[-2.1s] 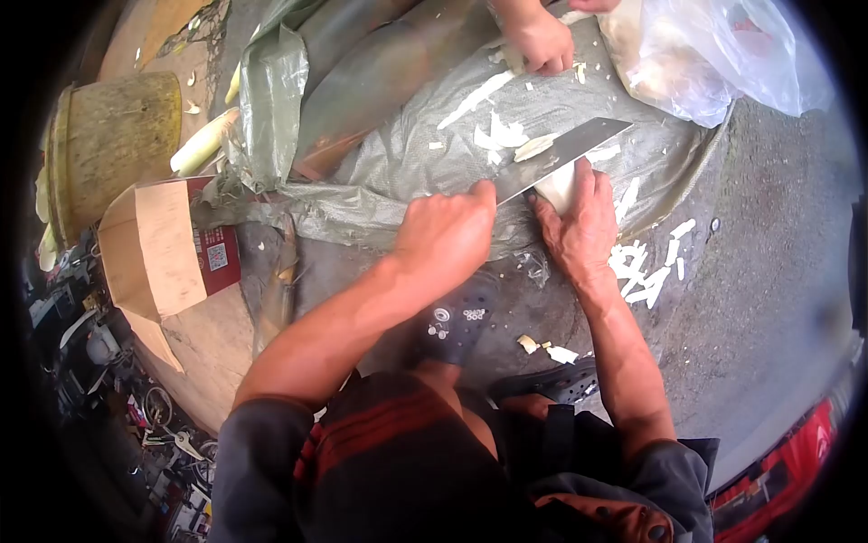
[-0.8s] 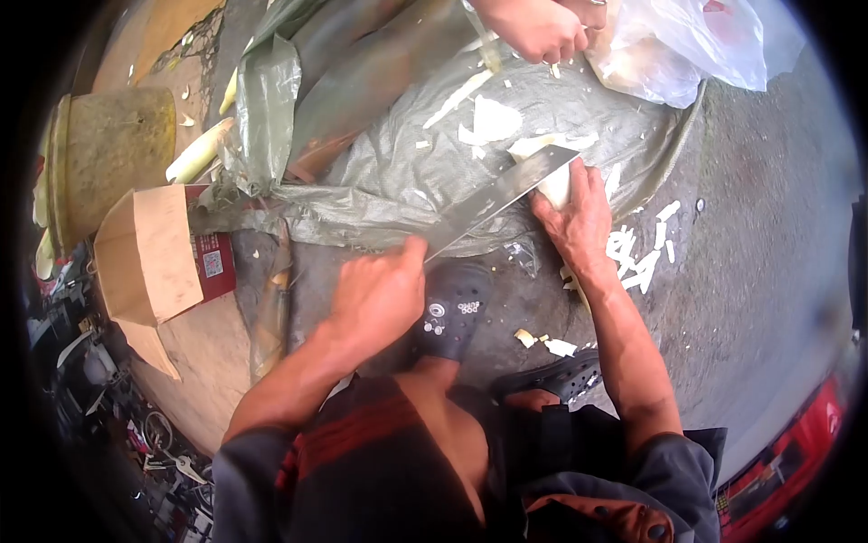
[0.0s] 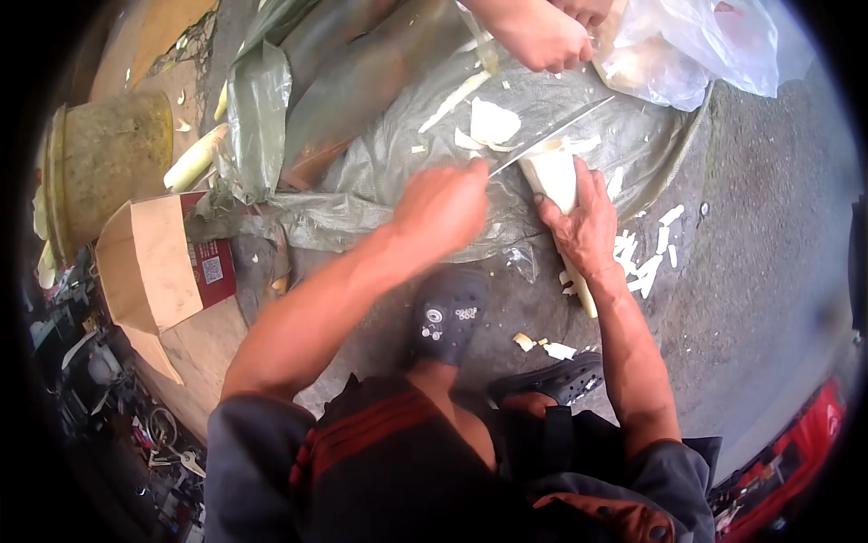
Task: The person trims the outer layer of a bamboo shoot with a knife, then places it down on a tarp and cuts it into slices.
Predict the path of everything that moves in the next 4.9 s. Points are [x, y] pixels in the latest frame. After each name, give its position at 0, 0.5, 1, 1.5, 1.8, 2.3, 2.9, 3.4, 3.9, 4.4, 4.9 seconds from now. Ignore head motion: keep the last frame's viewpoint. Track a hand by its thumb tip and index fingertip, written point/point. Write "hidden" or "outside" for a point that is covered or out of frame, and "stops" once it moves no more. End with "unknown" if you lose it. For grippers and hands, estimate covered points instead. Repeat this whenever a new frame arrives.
large steel cleaver: [537, 143] [513, 182] [538, 143] [529, 180] [524, 146] [513, 181] [552, 137] [523, 188] [558, 146] [543, 163] [558, 155]
peeled white bamboo shoot: [559, 191] [556, 194] [563, 188] [567, 194] [560, 188] [562, 189] [563, 188] [574, 191] [573, 184] [584, 181] [583, 183]
left hand: [471, 191]/[471, 177] [434, 250]/[435, 234] [470, 195]/[471, 182] [446, 243]/[444, 229] [464, 199]/[462, 190] [439, 241]/[438, 230] [486, 182]/[483, 171] [448, 253]/[445, 238] [489, 203]/[488, 192] [476, 226]/[472, 213] [491, 216]/[489, 202]
right hand: [541, 198]/[576, 156] [539, 202]/[574, 160] [547, 195]/[581, 153] [546, 197]/[579, 155] [545, 196]/[578, 153] [544, 198]/[577, 155] [547, 194]/[585, 148] [546, 198]/[590, 157] [549, 198]/[589, 157] [566, 193]/[601, 158] [565, 190]/[601, 155]

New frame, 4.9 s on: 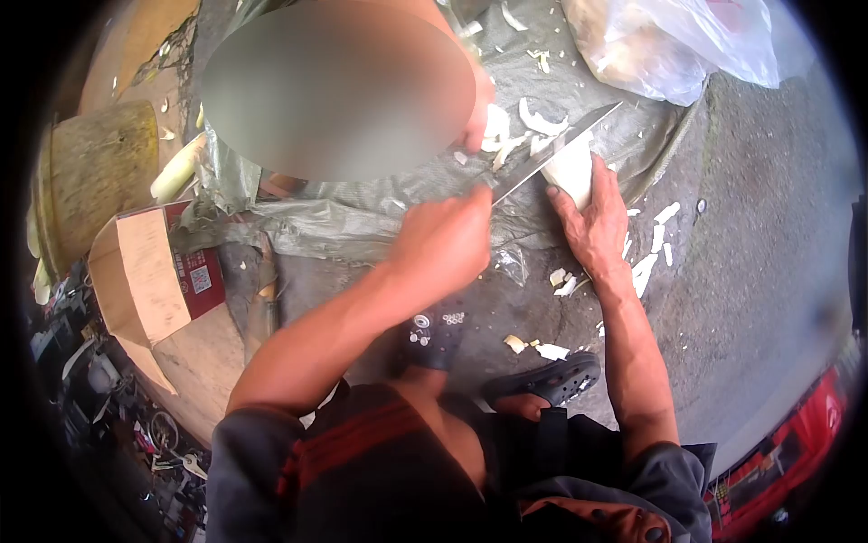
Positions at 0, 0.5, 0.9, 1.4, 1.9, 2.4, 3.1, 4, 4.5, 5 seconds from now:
large steel cleaver: [545, 155] [561, 134] [548, 131] [548, 186] [575, 144] [565, 184] [594, 151] [579, 190] [615, 178] [572, 148]
peeled white bamboo shoot: [574, 183] [577, 184] [568, 223] [564, 232] [566, 225] [563, 230] [563, 229] [557, 241] [556, 247] [565, 222]
left hand: [475, 221]/[473, 206] [496, 187]/[490, 178] [475, 190]/[472, 176] [450, 238]/[449, 227] [503, 190]/[502, 179] [469, 239]/[470, 226] [513, 199]/[514, 188] [485, 241]/[489, 227] [527, 215]/[532, 204] [500, 196]/[495, 186]
right hand: [554, 191]/[592, 153] [555, 196]/[598, 151] [569, 194]/[595, 167] [558, 199]/[600, 170] [556, 197]/[596, 169] [551, 204]/[603, 172] [548, 204]/[600, 172] [550, 203]/[594, 173] [558, 194]/[597, 173] [551, 200]/[603, 170]

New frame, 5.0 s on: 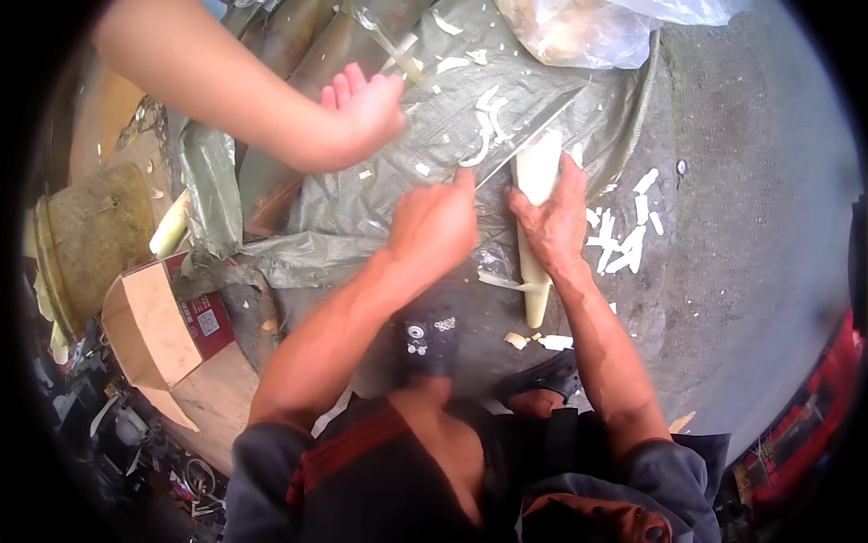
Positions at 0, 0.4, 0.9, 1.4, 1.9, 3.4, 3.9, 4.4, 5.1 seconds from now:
large steel cleaver: [522, 137] [495, 179] [496, 176] [513, 143] [504, 190] [507, 197] [550, 151] [528, 200] [572, 144]
peeled white bamboo shoot: [534, 210] [536, 221] [523, 221] [524, 217] [535, 218] [548, 219] [550, 218] [556, 214] [550, 208]
left hand: [461, 199]/[455, 190] [426, 255]/[426, 239] [424, 246]/[428, 228] [458, 192]/[459, 178] [421, 261]/[424, 246] [434, 266]/[435, 251] [486, 199]/[486, 186] [447, 267]/[447, 253] [510, 188]/[510, 173]
right hand: [515, 192]/[562, 151] [517, 199]/[553, 160] [506, 207]/[542, 165] [508, 211]/[549, 170] [513, 209]/[552, 176] [528, 211]/[563, 179] [529, 208]/[571, 176] [532, 210]/[566, 177] [527, 214]/[577, 175]

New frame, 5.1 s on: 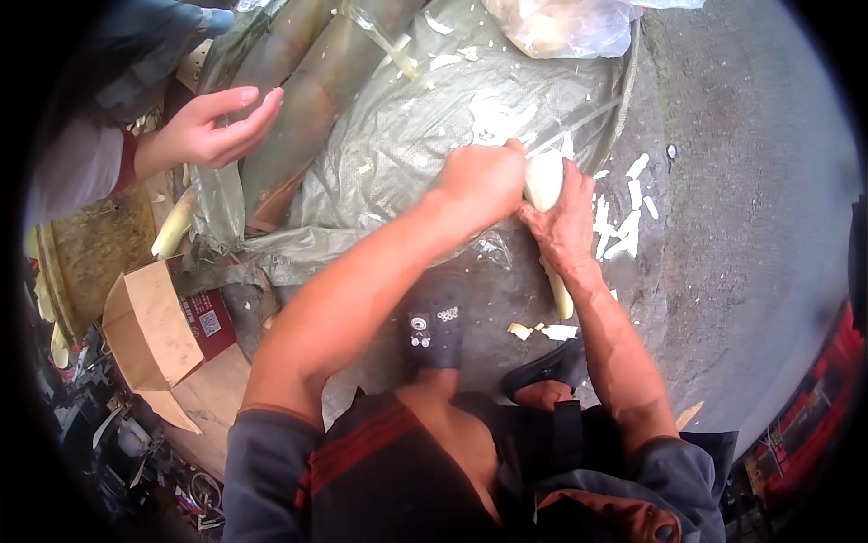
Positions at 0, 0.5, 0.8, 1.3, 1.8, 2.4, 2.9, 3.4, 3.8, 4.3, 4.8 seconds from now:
large steel cleaver: [562, 128] [503, 195] [516, 181] [528, 134] [523, 178] [519, 182] [528, 139] [521, 169] [532, 138] [522, 168] [549, 150]
peeled white bamboo shoot: [545, 193] [545, 201] [545, 199] [544, 206] stops
left hand: [505, 172]/[504, 159] [427, 256]/[428, 242] [438, 248]/[440, 234] [465, 193]/[466, 180] [444, 244]/[445, 231] [440, 246]/[439, 232] [464, 195]/[463, 180] [444, 229]/[444, 217] [468, 184]/[468, 174] [446, 227]/[447, 212] [481, 195]/[481, 184]
right hand: [523, 200]/[569, 160] [526, 203]/[557, 167] [527, 206]/[557, 170] stops

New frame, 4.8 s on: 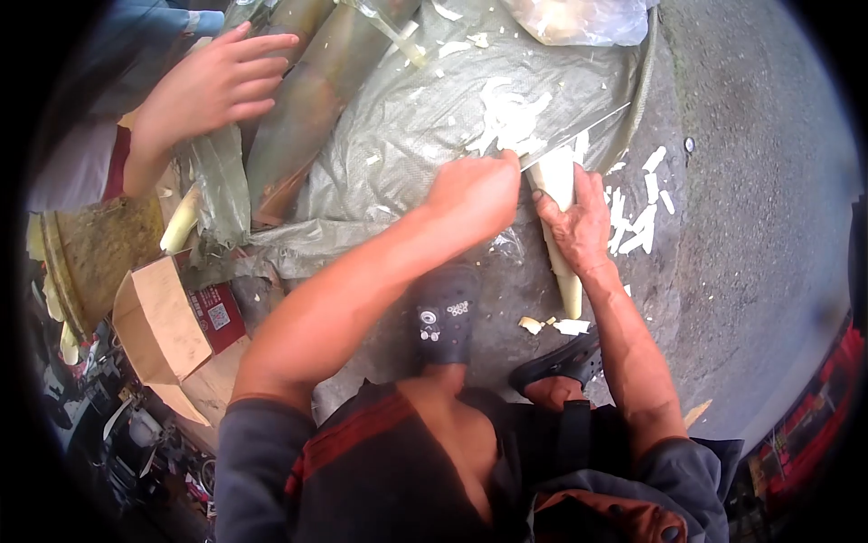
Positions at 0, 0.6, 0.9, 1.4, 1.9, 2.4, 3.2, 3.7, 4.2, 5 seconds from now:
large steel cleaver: [564, 141] [527, 100] [482, 91] [460, 161] [523, 234] [550, 228] [553, 193] [554, 170] [561, 253] [567, 166]
peeled white bamboo shoot: [559, 202] [556, 198] [553, 195] [550, 247] [526, 282] [523, 277] [517, 276] [526, 280] stops
left hand: [493, 188]/[493, 176] [453, 148]/[457, 135] [425, 164]/[424, 147] [407, 246]/[407, 227] [424, 284]/[438, 253] [441, 269]/[469, 229] [461, 230]/[476, 197] [465, 207]/[479, 182] [446, 281]/[470, 248] [488, 189]/[493, 173]
right hand: [538, 198]/[567, 165] [541, 201]/[567, 165] [540, 200]/[573, 164] [567, 167]/[518, 172] [563, 212]/[515, 216] [552, 210]/[507, 217] [548, 204]/[506, 215] [559, 203]/[507, 210] stops

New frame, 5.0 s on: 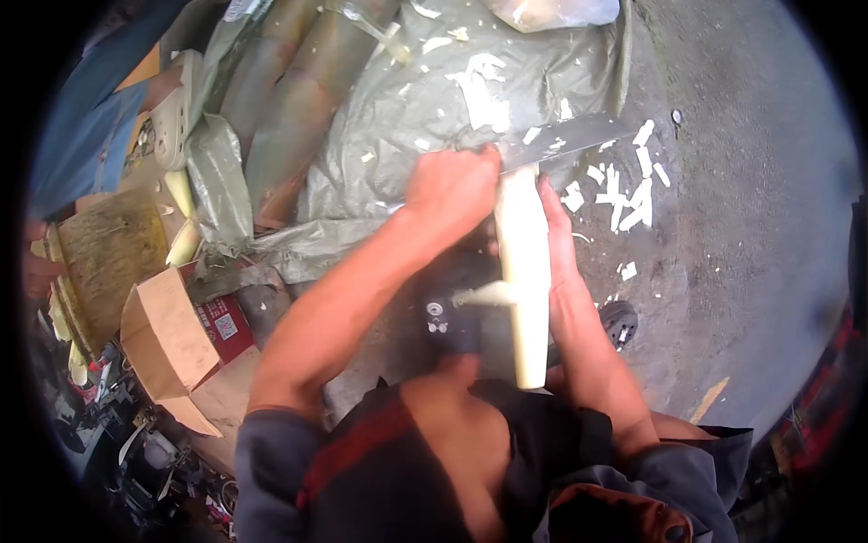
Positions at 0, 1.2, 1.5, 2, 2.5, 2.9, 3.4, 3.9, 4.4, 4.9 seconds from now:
large steel cleaver: [556, 143] [545, 189] [517, 160] [481, 153] [481, 138] [482, 150] [432, 70] [449, 118] [433, 162] [381, 153]
peeled white bamboo shoot: [523, 261] [529, 253] [521, 252] [535, 238] [622, 167] [584, 162] [580, 158] [593, 156] [485, 107] [546, 155]
left hand: [481, 173]/[485, 157] [443, 220]/[461, 192] [434, 226]/[448, 189] [412, 229]/[414, 199] [424, 189]/[429, 176] [417, 197]/[423, 185] [375, 133]/[383, 119] [388, 171]/[397, 127] [383, 211]/[393, 174] [346, 239]/[342, 222]
right hand: [550, 175]/[502, 193] [545, 180]/[500, 189] [546, 175]/[500, 188] [544, 170]/[511, 181] [614, 113]/[632, 110] [606, 107]/[578, 109] [593, 116]/[570, 116] [610, 103]/[568, 108] [496, 42]/[462, 61] [517, 136]/[542, 108]

